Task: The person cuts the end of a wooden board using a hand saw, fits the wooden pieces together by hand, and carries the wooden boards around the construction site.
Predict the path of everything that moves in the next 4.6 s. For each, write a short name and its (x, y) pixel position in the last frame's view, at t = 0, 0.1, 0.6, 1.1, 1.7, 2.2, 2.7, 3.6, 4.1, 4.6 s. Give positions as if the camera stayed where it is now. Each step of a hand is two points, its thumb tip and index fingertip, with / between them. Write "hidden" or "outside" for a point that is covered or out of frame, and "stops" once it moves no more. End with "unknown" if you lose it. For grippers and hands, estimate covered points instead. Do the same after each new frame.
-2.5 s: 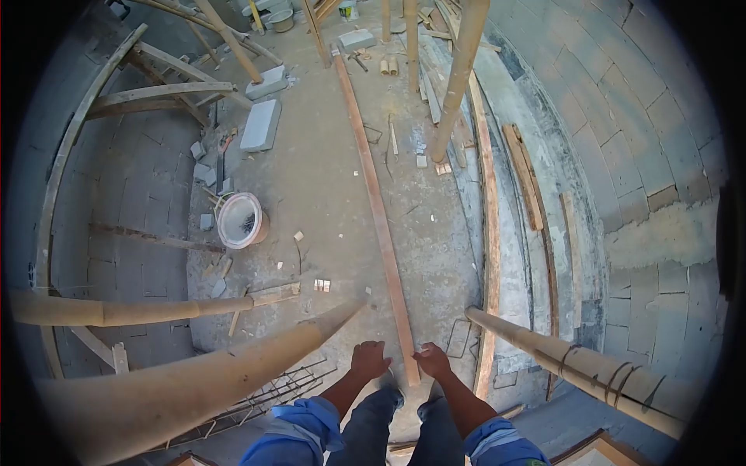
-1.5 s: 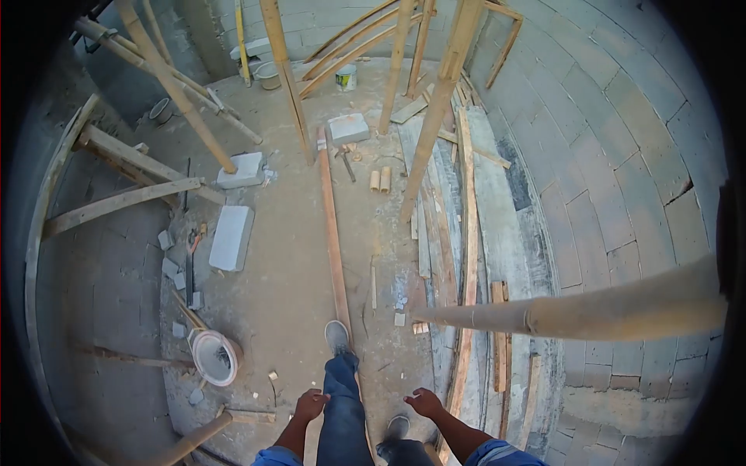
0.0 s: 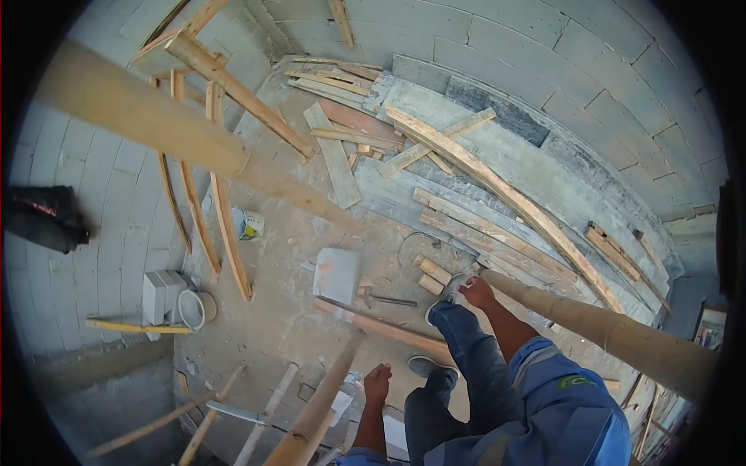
long pale wooden board: (525, 207) (525, 207) (525, 207) (525, 207) (472, 147) (473, 147) (475, 148) (454, 135) (455, 136) (458, 142)
left hand: (388, 367)/(385, 365) (386, 341)/(382, 340) (393, 180)/(378, 180) (389, 101)/(381, 96) (391, 108)/(386, 111) (398, 113)/(396, 114) (400, 114)/(399, 116) (395, 110)/(395, 114) (395, 110)/(395, 113) (393, 127)/(403, 132)
right hand: (457, 289)/(468, 285) (461, 278)/(472, 275) (441, 177)/(453, 176) (417, 130)/(427, 111) (429, 142)/(433, 128) (436, 148)/(441, 133) stops

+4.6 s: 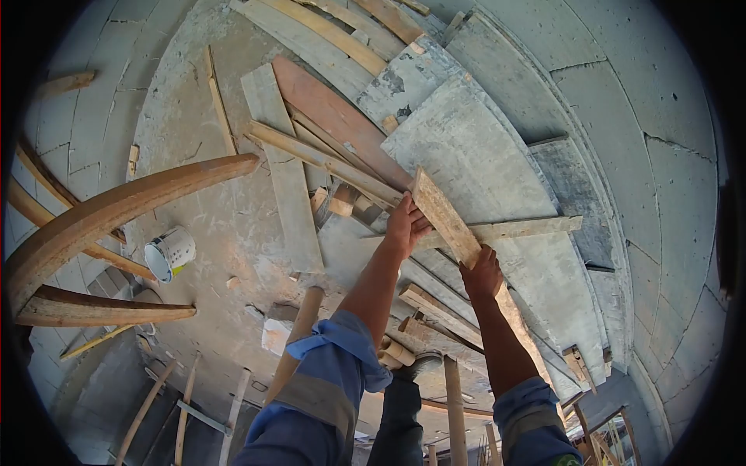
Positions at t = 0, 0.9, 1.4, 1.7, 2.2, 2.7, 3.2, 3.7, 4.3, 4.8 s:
long pale wooden board: (505, 303) (509, 307) (509, 305) (531, 255) stops
left hand: (410, 195)/(425, 200) (405, 192)/(420, 194) (432, 199)/(410, 189) (417, 271)/(392, 257) (450, 421)/(437, 397) outside/(429, 444) outside outside outside outside
right hand: (463, 267)/(483, 247) (463, 266)/(482, 253) (461, 267)/(486, 246) (459, 312)/(499, 291) (462, 445)/(471, 432) outside outside outside outside outside

